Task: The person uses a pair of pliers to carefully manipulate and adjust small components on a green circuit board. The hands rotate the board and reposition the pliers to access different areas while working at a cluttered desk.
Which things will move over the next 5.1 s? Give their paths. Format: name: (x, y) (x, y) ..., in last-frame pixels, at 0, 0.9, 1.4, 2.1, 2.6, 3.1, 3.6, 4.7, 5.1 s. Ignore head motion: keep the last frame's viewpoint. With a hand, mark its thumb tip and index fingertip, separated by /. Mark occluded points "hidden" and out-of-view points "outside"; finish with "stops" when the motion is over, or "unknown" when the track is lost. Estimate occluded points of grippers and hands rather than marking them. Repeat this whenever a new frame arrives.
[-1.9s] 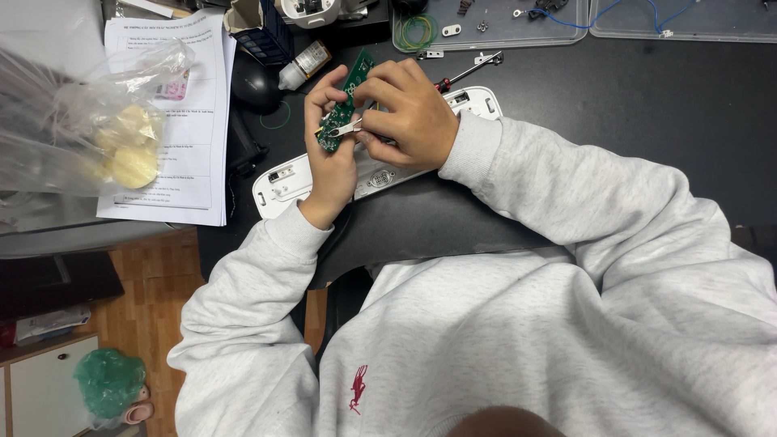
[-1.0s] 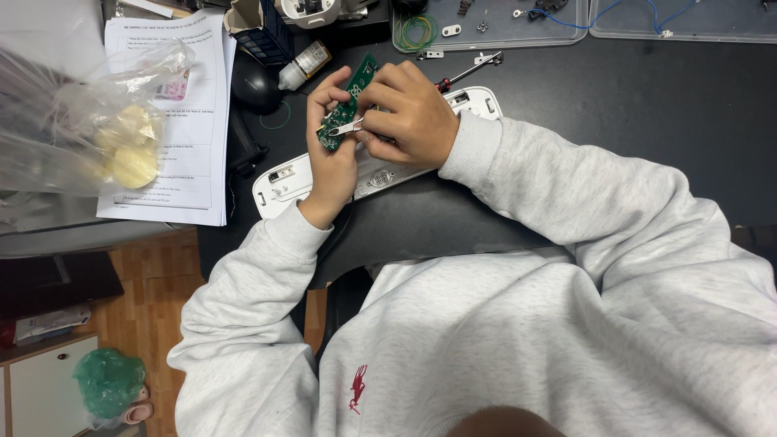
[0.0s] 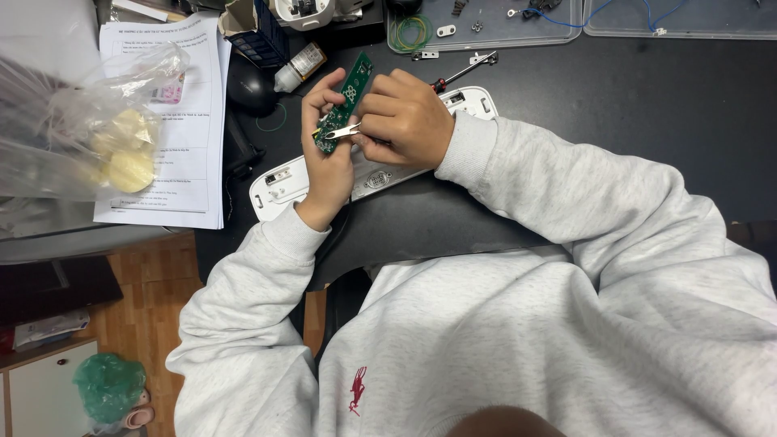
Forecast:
right hand: (350, 131)/(366, 129) (354, 134)/(378, 135) (365, 131)/(385, 135) (357, 132)/(369, 128) (359, 134)/(372, 131) (360, 131)/(380, 129) stops

